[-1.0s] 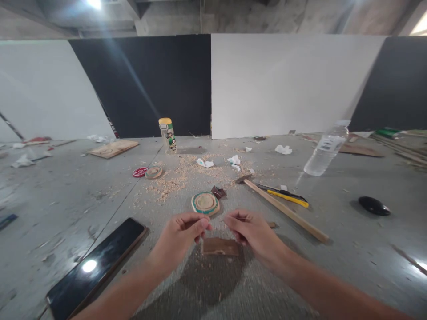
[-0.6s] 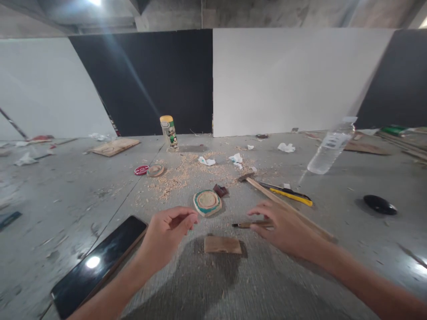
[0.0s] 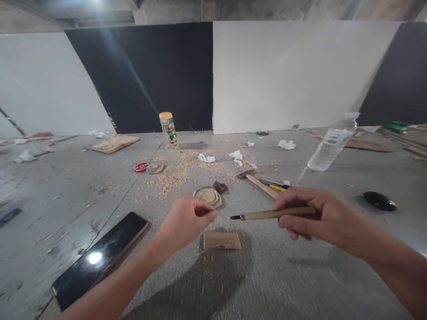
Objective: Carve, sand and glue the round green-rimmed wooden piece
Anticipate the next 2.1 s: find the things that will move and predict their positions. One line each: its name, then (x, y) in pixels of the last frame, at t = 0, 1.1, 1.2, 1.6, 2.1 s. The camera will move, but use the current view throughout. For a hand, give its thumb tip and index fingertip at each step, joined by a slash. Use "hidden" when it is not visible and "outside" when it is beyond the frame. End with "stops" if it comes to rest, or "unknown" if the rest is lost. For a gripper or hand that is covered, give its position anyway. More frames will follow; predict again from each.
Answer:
wood-handled carving chisel: (274, 213) (226, 219) stops
left hand: (216, 213)/(215, 222) (216, 211)/(215, 218) (216, 212)/(216, 218) (212, 200)/(213, 206) (215, 217)/(215, 219)
right hand: (275, 220)/(276, 215) (221, 217)/(227, 228) (220, 218)/(226, 228) (217, 221)/(228, 231) (215, 227)/(223, 237)

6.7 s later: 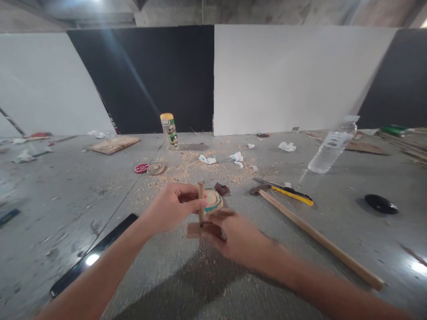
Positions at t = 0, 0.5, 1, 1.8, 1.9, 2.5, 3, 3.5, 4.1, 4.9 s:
round green-rimmed wooden piece: (211, 200) (211, 200) (211, 200) (201, 195) (199, 192) (201, 194) (209, 196) (228, 206) stops
small rectangular wooden block: (202, 230) (175, 189) (182, 186) stops
wood-handled carving chisel: (202, 204) (138, 166) (145, 177) (156, 196) stops
left hand: (208, 201)/(207, 206) (142, 160)/(147, 163) (177, 188)/(178, 181) (203, 198)/(201, 177) (202, 194)/(200, 176) (201, 193)/(203, 179) (208, 194)/(213, 183) (223, 197)/(224, 188) (224, 200)/(224, 182) (229, 212)/(233, 184)
right hand: (205, 232)/(203, 230) (178, 186)/(174, 181) outside (238, 206)/(234, 212) (242, 211)/(232, 209) (243, 210)/(244, 220) (239, 193)/(241, 200) (236, 192)/(228, 198) (233, 189)/(233, 188) (230, 190)/(229, 194)

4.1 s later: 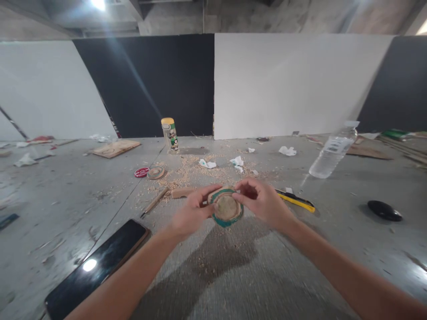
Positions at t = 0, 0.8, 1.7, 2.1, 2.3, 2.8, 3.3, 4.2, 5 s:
round green-rimmed wooden piece: (226, 207) (227, 211) (214, 189) (219, 193) (218, 192) (222, 197) (223, 198) (218, 193) (217, 190)
left hand: (224, 207)/(224, 187) (229, 219)/(233, 190) (216, 198)/(213, 179) (218, 204)/(221, 184) (217, 203)/(222, 185) (218, 210)/(227, 191) (222, 210)/(227, 187) (219, 202)/(219, 183) (220, 199)/(217, 178)
right hand: (233, 195)/(233, 194) (230, 196)/(229, 201) (235, 195)/(234, 188) (238, 195)/(237, 201) (238, 193)/(238, 201) (242, 199)/(245, 206) (246, 203)/(253, 208) (233, 204)/(238, 204) (237, 200)/(235, 207)

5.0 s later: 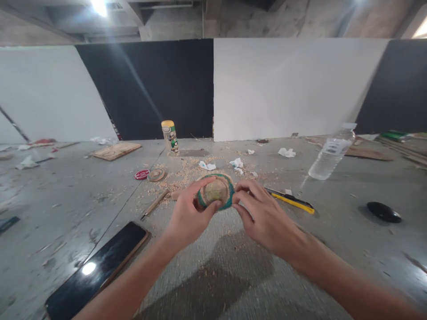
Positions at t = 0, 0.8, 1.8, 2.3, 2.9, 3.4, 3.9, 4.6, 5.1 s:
round green-rimmed wooden piece: (216, 192) (215, 192) (215, 208) (226, 214) stops
tiny thin strip: hidden hidden hidden hidden (224, 197) (227, 203) (227, 207) (231, 215) (232, 215)
left hand: (219, 202)/(216, 181) (218, 203)/(216, 181) (221, 218)/(226, 198) (218, 208)/(224, 208) (215, 190)/(214, 201) (227, 206)/(226, 205) (226, 207)/(228, 215) (232, 213)/(230, 224) (229, 216)/(234, 224)
right hand: (237, 202)/(234, 209) (231, 202)/(232, 194) (235, 218)/(227, 224) (233, 203)/(232, 207) (237, 194)/(232, 203) (230, 206)/(227, 205) (227, 208)/(225, 206) (238, 217)/(231, 223) (232, 220)/(236, 227)

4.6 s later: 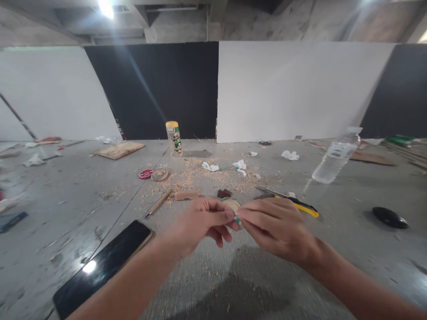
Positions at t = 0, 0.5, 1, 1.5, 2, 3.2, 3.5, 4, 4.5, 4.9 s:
round green-rimmed wooden piece: (232, 212) (232, 212) (232, 212) (232, 212) (232, 212) (230, 200) (230, 201) (231, 202) (233, 206) (232, 208)
left hand: (237, 214)/(235, 224) (234, 216)/(239, 225) (237, 220)/(230, 228) (228, 210)/(232, 215) (236, 218)/(234, 234) (232, 212)/(221, 184) (226, 197)/(223, 186) (224, 200)/(223, 186) (226, 206)/(228, 189) (225, 207)/(229, 193)
right hand: (243, 218)/(236, 223) (237, 220)/(241, 227) (240, 218)/(239, 225) (240, 209)/(240, 217) (239, 212)/(239, 220) (235, 201)/(237, 208) (237, 200)/(237, 208) (240, 202)/(238, 211) (244, 207)/(243, 211) (245, 208)/(252, 216)

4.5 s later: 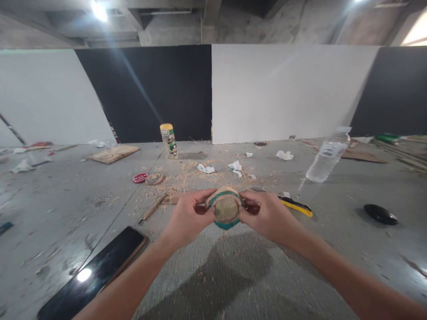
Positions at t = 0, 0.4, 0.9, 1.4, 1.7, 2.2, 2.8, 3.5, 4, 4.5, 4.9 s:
round green-rimmed wooden piece: (226, 209) (226, 211) (227, 220) (228, 219) (229, 222) (226, 218) (225, 212) (227, 215) (227, 213) (225, 214) (224, 208)
left hand: (220, 210)/(222, 191) (219, 211)/(223, 196) (222, 217)/(222, 194) (222, 214)/(225, 192) (222, 218)/(226, 194) (219, 221)/(231, 201) (221, 214)/(229, 195) (214, 221)/(228, 210) (216, 222)/(232, 204) (218, 220)/(230, 204) (215, 219)/(228, 200)
right hand: (238, 209)/(237, 213) (240, 211)/(246, 219) (239, 211)/(229, 203) (236, 207)/(232, 210) (237, 208)/(235, 212) (237, 213)/(226, 201) (233, 217)/(220, 196) (233, 208)/(221, 202) (236, 211)/(222, 199) (233, 213)/(221, 203) (232, 215)/(223, 195)

